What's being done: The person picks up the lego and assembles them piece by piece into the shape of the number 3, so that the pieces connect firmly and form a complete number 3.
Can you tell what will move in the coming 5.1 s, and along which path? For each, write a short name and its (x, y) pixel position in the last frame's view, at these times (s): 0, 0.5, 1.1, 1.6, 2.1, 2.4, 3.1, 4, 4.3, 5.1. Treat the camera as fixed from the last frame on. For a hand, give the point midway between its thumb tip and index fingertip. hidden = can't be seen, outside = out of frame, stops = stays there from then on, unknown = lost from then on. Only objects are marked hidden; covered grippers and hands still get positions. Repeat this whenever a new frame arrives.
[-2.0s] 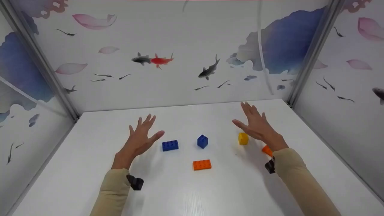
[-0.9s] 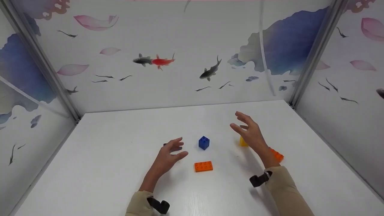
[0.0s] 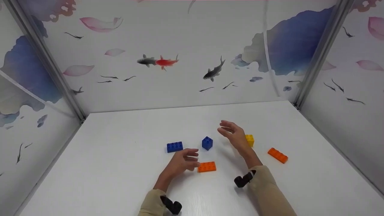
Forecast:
blue square lego brick: (207, 143) (207, 143) (206, 143) (206, 143) (209, 139) (211, 141) (213, 150) (212, 161) stops
left hand: (202, 157) (205, 161) (206, 163) stops
right hand: (222, 126) (214, 134) (210, 140) (210, 141) (212, 137) (215, 138) (217, 147) (214, 157) stops

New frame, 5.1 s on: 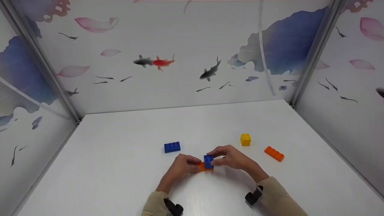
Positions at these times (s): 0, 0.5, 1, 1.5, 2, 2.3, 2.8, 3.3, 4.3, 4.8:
left hand: (203, 165) (204, 165) (203, 165) (203, 165) (204, 165) (199, 157) (187, 147) (172, 146) stops

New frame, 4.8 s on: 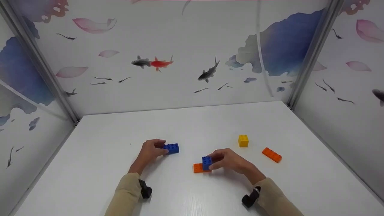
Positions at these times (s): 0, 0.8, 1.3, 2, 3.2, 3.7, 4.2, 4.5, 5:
blue rectangular lego brick: (170, 149) (178, 147) (186, 151) (196, 155) (199, 156) (203, 157) stops
left hand: (170, 146) (177, 147) (187, 151) (196, 155) (200, 155) (204, 158) stops

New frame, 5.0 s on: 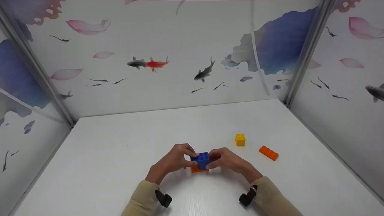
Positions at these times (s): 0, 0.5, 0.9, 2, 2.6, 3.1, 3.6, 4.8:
right hand: (209, 163) (208, 163) (208, 163) (208, 162) (216, 148) (238, 129) (246, 130) (243, 137)

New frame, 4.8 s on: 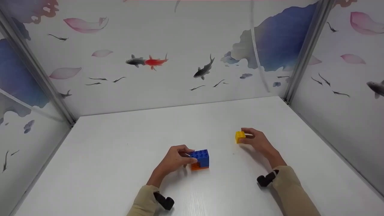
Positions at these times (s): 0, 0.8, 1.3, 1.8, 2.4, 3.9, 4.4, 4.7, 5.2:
yellow square lego brick: (240, 137) (239, 137) (234, 132) (228, 130) (219, 133) (203, 146) (202, 148) stops
right hand: (243, 135) (243, 134) (238, 129) (232, 128) (222, 131) (206, 143) (205, 146) stops

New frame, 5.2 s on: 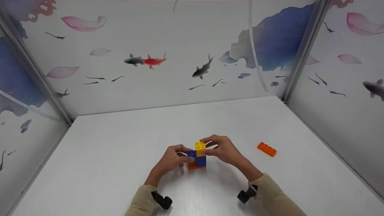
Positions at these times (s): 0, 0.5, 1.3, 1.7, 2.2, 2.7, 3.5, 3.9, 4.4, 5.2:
right hand: (203, 147) (203, 148) (204, 149) (204, 149) (204, 149) (203, 149) (236, 136) (264, 128) (270, 135) (269, 147)

